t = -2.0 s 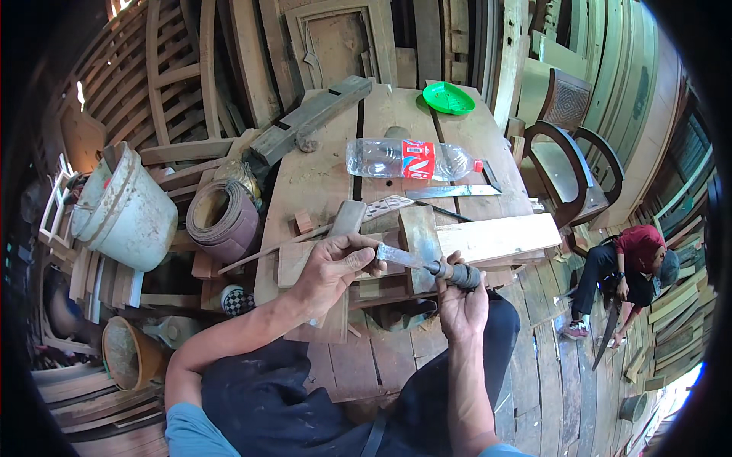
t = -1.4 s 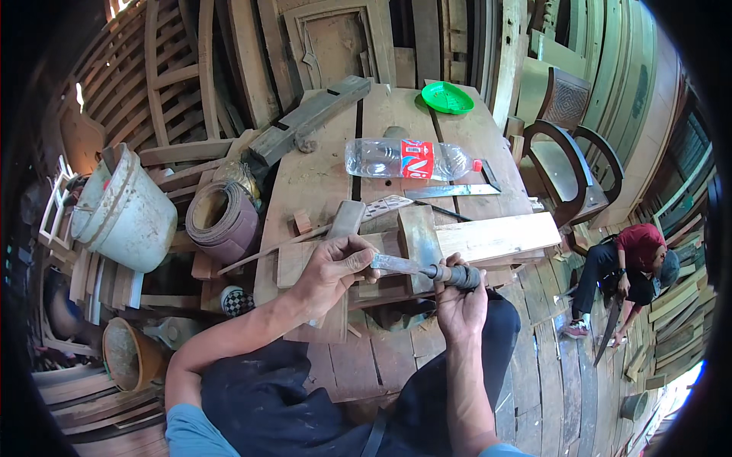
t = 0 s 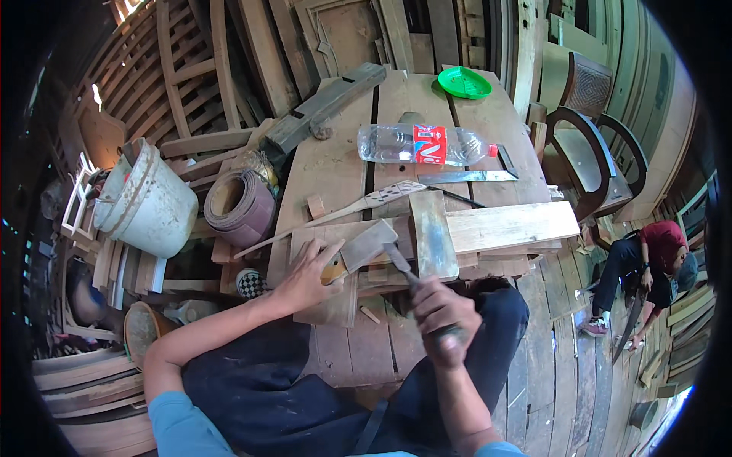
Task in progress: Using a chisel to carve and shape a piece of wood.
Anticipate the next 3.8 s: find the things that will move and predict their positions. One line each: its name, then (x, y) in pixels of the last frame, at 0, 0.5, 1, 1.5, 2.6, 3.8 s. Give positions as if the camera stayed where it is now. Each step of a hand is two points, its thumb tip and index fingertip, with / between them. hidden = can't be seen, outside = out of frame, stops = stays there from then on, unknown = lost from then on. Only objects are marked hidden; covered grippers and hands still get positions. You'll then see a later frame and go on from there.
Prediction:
chisel with dark handle: (419, 288) (379, 298) (376, 301) (378, 285) (389, 284) (384, 280)
narrow grey whetstone with orange wooden end: (340, 264) (348, 266) (337, 257) (336, 256) (332, 247) (335, 245)
left hand: (341, 284)/(340, 240) (355, 285)/(351, 240) (350, 275)/(358, 234) (355, 253)/(351, 235) (364, 232)/(358, 228) (361, 228)/(354, 228)
right hand: (443, 343)/(422, 325) (373, 360)/(375, 343) (358, 364)/(364, 346) (361, 351)/(364, 335) (374, 344)/(377, 334) (364, 335)/(368, 326)

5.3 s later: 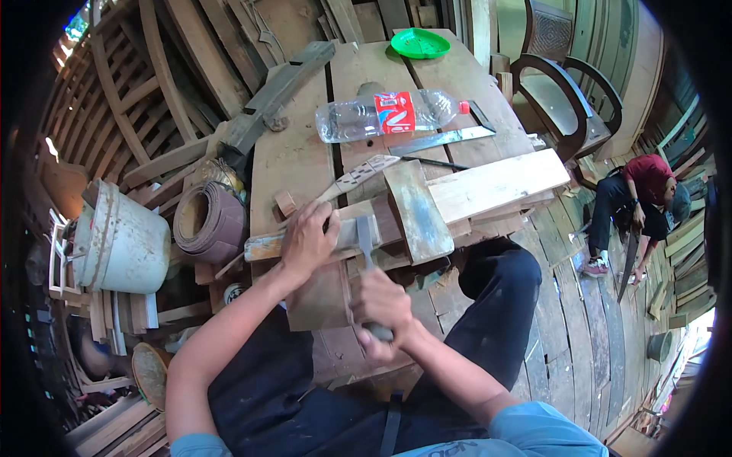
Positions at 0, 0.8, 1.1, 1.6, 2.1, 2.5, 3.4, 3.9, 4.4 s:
chisel with dark handle: (371, 273) (369, 276) (368, 275) (366, 288) (365, 281) (368, 295) (375, 265) (368, 283) (370, 285)
right hand: (358, 335)/(366, 321) (360, 343)/(368, 329) (357, 340)/(364, 324) (357, 346)/(367, 333) (356, 347)/(364, 332) (360, 352)/(369, 338) (361, 335)/(371, 319) (358, 343)/(363, 327) (355, 352)/(357, 334)

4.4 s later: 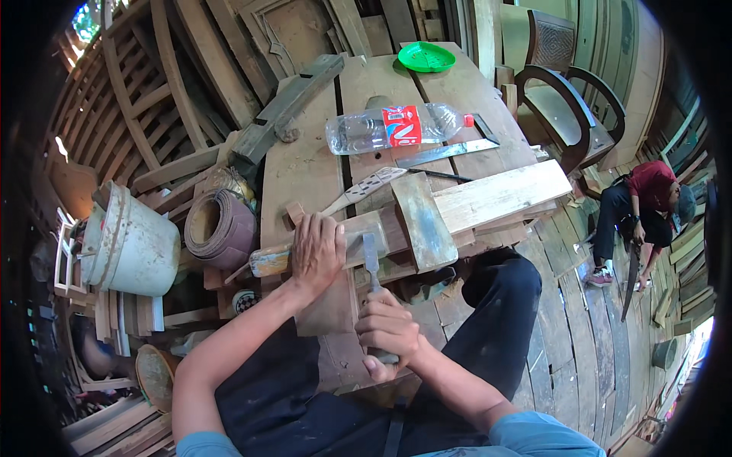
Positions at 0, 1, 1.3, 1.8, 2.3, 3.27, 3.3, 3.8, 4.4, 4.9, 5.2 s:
chisel with dark handle: (376, 292) (374, 276) (369, 282) (378, 266) (383, 289) (382, 283) (378, 275) (379, 271) (377, 264) (377, 298) (421, 263)
narrow grey whetstone with orange wooden end: (317, 254) (317, 232) (317, 226) (320, 224) (317, 226) (319, 229) (316, 225) stops
left hand: (339, 226)/(331, 227) (344, 202)/(336, 221) (349, 194)/(342, 200) (354, 199)/(349, 202) (351, 198)/(344, 203) stops
right hand: (361, 357)/(363, 340) (355, 342)/(361, 326) (357, 343)/(360, 329) (360, 333)/(373, 321) (371, 347)/(375, 332) (367, 342)/(378, 327) (365, 334)/(376, 320) (366, 333)/(373, 321) (364, 331)/(375, 319) (366, 357)/(369, 341) (493, 277)/(460, 279)

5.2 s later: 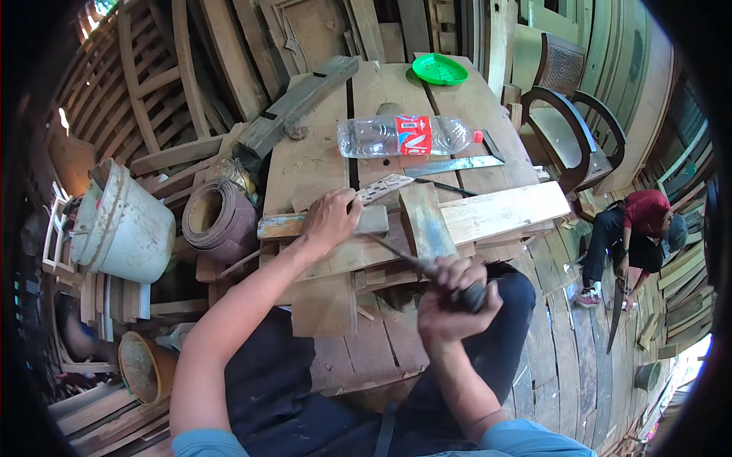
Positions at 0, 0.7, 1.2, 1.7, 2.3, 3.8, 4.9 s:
chisel with dark handle: (428, 271) (459, 251) (458, 253) (472, 263) (393, 291) (386, 302) (381, 286)
narrow grey whetstone with orange wooden end: (323, 223) (325, 222) (326, 222) (329, 239) stops
left hand: (359, 198)/(350, 203) (360, 196)/(351, 203) (362, 196)/(352, 202) (368, 212)/(358, 216) (371, 216)/(361, 220) (366, 214)/(356, 218) (365, 213)/(355, 217)
right hand: (497, 289)/(465, 290) (517, 257)/(495, 257) (508, 248)/(495, 252) (551, 287)/(525, 277) (387, 348)/(386, 337) (373, 355)/(373, 349) (364, 352)/(379, 344)

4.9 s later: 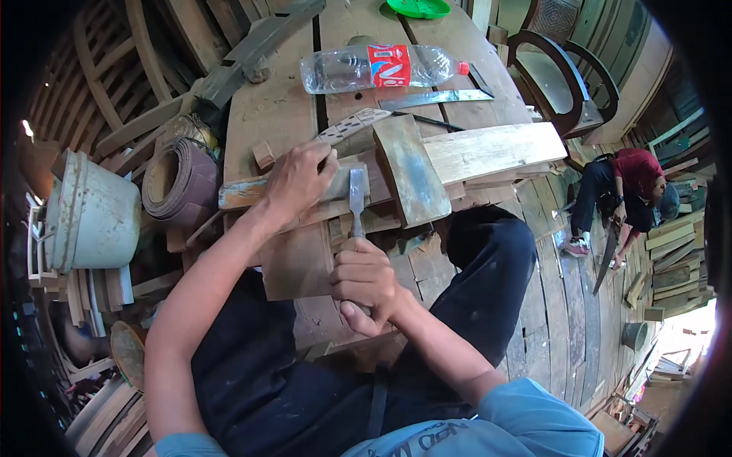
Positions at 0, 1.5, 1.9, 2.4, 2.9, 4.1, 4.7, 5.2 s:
chisel with dark handle: (358, 236) (364, 230) (363, 234) (365, 237) (359, 254) (362, 239) (366, 232) (364, 257)

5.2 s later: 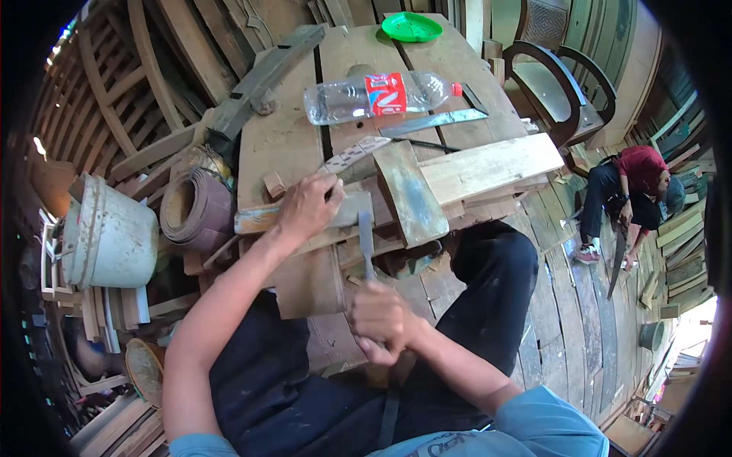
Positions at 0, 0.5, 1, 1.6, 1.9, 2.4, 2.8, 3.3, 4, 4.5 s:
chisel with dark handle: (371, 276) (370, 276) (366, 262) (368, 269) (368, 277) (367, 264) (371, 281) (367, 258) (366, 253) (369, 285)
right hand: (361, 340)/(376, 329) (360, 344)/(376, 334) (356, 333)/(372, 323) (355, 331)/(368, 322) (357, 338)/(374, 327) (355, 332)/(371, 323) (361, 341)/(375, 332) (354, 325)/(368, 315) (351, 328)/(366, 318) (359, 343)/(371, 332)

